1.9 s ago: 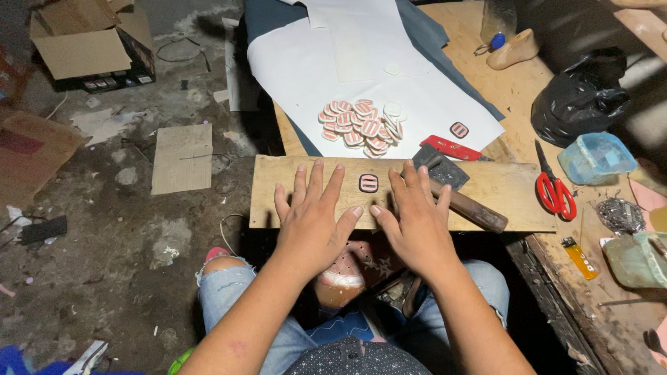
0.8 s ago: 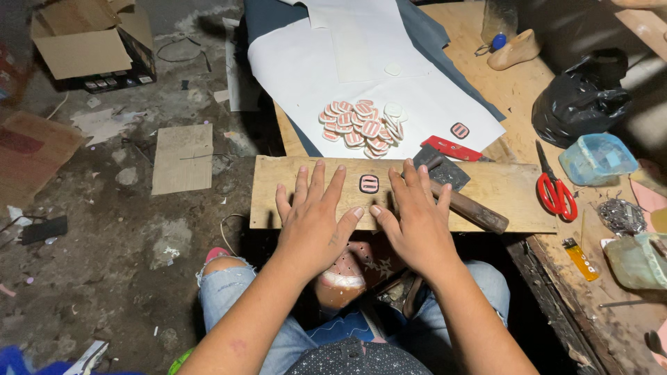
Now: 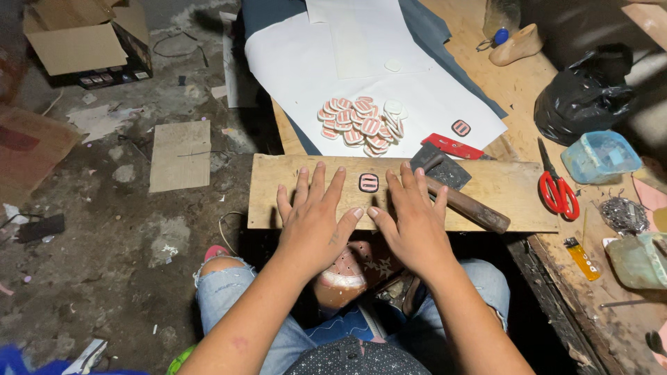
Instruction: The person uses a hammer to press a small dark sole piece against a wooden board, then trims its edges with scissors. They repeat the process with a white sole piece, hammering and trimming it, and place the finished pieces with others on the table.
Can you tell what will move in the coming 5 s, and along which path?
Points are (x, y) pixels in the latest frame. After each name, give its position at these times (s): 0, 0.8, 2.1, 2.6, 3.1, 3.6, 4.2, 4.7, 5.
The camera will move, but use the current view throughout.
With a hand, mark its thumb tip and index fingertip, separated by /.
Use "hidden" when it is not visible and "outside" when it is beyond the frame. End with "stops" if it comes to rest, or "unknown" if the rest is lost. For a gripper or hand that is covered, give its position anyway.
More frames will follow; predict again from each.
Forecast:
wooden-handled cobbler's hammer: (460, 201) (460, 201) (429, 184) (407, 193) (395, 187) (404, 187) (404, 196) (393, 195) (393, 197)
left hand: (359, 212)/(339, 169) (357, 199)/(360, 176) (365, 206)/(366, 183) (363, 208)/(371, 197) (369, 208)/(368, 204) (369, 207)/(368, 203) (370, 207)/(365, 176) stops
right hand: (373, 212)/(392, 174) (370, 202)/(375, 184) (426, 193)/(433, 171) (403, 206)/(404, 189) (396, 202)/(393, 184) (404, 202)/(407, 200) (405, 213)/(401, 192) (392, 211)/(386, 186) (393, 216)/(385, 189)

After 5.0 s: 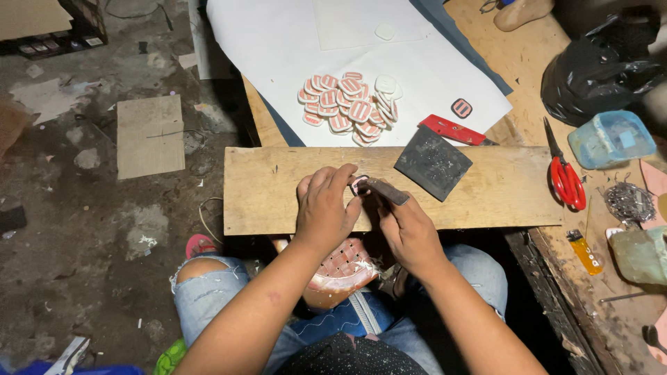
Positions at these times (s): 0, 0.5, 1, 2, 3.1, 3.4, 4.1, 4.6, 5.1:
small black-rimmed buckle piece with pink striped face: (360, 186) (361, 187) (362, 191) (361, 178) (370, 191) (375, 200) (375, 199) (363, 203) (368, 209)
wooden-handled cobbler's hammer: (387, 195) (397, 184) (391, 186) (414, 208) (399, 242) (409, 229) (397, 251) (411, 236) (409, 233)
left hand: (357, 202)/(353, 167) (361, 202)/(347, 169) (361, 204)/(353, 178) (354, 179)/(357, 165) (366, 190)/(370, 177) (368, 197)/(371, 185) (365, 199)/(369, 189) (355, 205)/(362, 191) (367, 209)/(370, 200)
right hand: (385, 213)/(377, 183) (395, 199)/(392, 178) (397, 201)/(396, 175) (399, 221)/(406, 199) (392, 237)/(388, 203) (398, 240)/(396, 205) (390, 247)/(385, 214) (398, 247)/(398, 208) (394, 243)/(392, 211)

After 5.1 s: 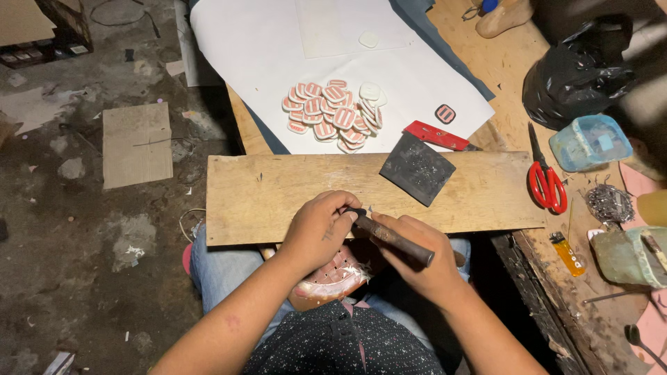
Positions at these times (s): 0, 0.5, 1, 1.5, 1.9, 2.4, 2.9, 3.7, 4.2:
small black-rimmed buckle piece with pink striped face: (353, 216) (344, 218) (358, 217) (347, 202) (342, 198) stops
wooden-handled cobbler's hammer: (394, 240) (387, 253) (391, 247) (386, 245) (401, 199) (371, 218) (366, 222) (364, 202) (361, 205)
left hand: (353, 215)/(356, 206) (342, 217)/(346, 207) (345, 218)/(357, 209) (341, 202)/(341, 190) (330, 217)/(335, 202) (338, 212)/(332, 195) (335, 213)/(331, 193) (354, 240)/(338, 205) (341, 246)/(340, 215)
right hand: (380, 249)/(377, 217) (376, 257)/(374, 226) (375, 251)/(376, 220) (375, 251)/(375, 234) (386, 215)/(397, 206) (371, 230)/(361, 201) (364, 233)/(356, 204) (363, 219)/(357, 185) (356, 217)/(350, 190)

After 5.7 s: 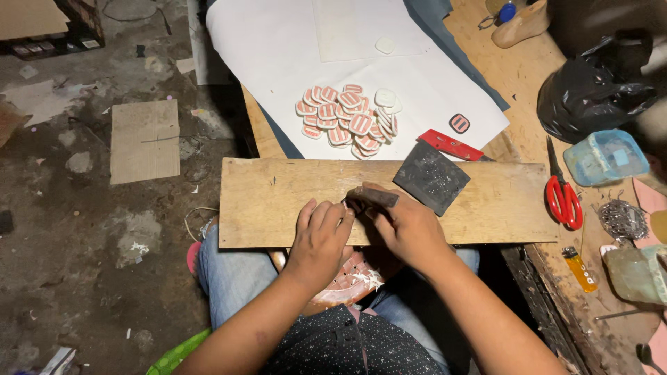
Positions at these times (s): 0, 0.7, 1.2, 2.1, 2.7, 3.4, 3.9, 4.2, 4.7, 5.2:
small black-rimmed buckle piece with pink striped face: (349, 204) (353, 196) (367, 208) (493, 146) (507, 130) (607, 144) (598, 103) (591, 76) stops
small black-rimmed buckle piece with pink striped face: (459, 124) (459, 124) (459, 124) (459, 124) (459, 124) (459, 124) (459, 124) (459, 124) (456, 121) (386, 215)
wooden-handled cobbler's hammer: (373, 201) (452, 209) (461, 204) (467, 204) stops
left hand: (350, 251)/(352, 211) (350, 210)/(350, 195) (356, 212)/(362, 201) (354, 180)/(346, 178) (354, 180)/(345, 181) (355, 181)/(343, 183) (353, 181)/(343, 184) (354, 181)/(343, 183) (355, 179)/(344, 181) (374, 211)/(377, 195)
right hand: (375, 214)/(365, 187) (430, 206)/(441, 181) (437, 200)/(442, 180) (497, 139)/(502, 139) (506, 121)/(508, 122) (618, 130)/(619, 131) (652, 62)/outside (470, 125)/(481, 115) (457, 129)/(462, 123) (400, 227)/(400, 211)

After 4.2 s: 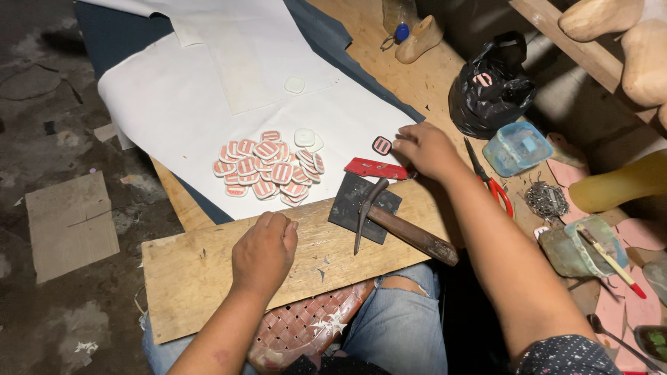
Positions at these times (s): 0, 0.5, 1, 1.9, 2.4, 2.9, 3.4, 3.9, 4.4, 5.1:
small black-rimmed buckle piece with pink striped face: (381, 146) (378, 145) (331, 255) (288, 245) (287, 237) (285, 242) (286, 244) (288, 245) (290, 242) (293, 238)
red-handled scissors: (489, 182) (489, 182) (489, 182) (482, 179) (412, 223) (338, 292) (339, 291) (344, 290) (346, 293) (338, 293)
left hand: (293, 226)/(283, 231) (293, 224)/(284, 228) (318, 254)/(319, 236) (280, 249)/(283, 240) (280, 238)/(279, 224) (277, 240)/(281, 229) (275, 240)/(283, 229) (278, 241)/(286, 231) stops
right hand: (394, 142)/(402, 130) (380, 152)/(383, 145) (347, 265)/(342, 249) (479, 191)/(498, 179) (414, 244)/(409, 225) (351, 300)/(329, 304) (349, 300)/(333, 309) (347, 303)/(343, 306) (349, 301)/(341, 308) (341, 300)/(325, 304)

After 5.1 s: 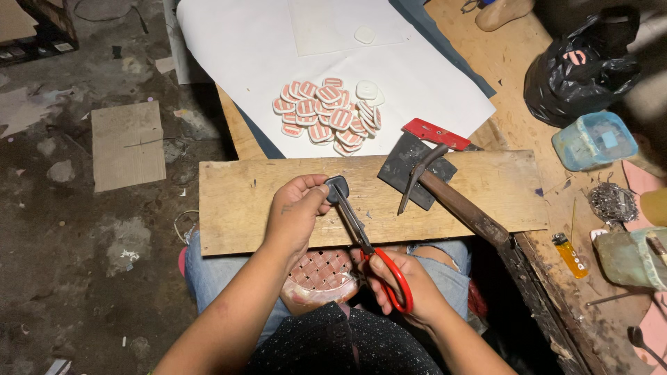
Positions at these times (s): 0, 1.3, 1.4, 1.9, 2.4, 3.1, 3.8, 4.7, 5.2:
right hand: (373, 258)/(355, 259) (377, 270)/(383, 260) (376, 269)/(382, 260) (376, 266)/(379, 260) (376, 268)/(376, 267) (381, 264)/(378, 265) (381, 262)/(368, 266) (376, 263)/(381, 272) (375, 266)/(381, 272)

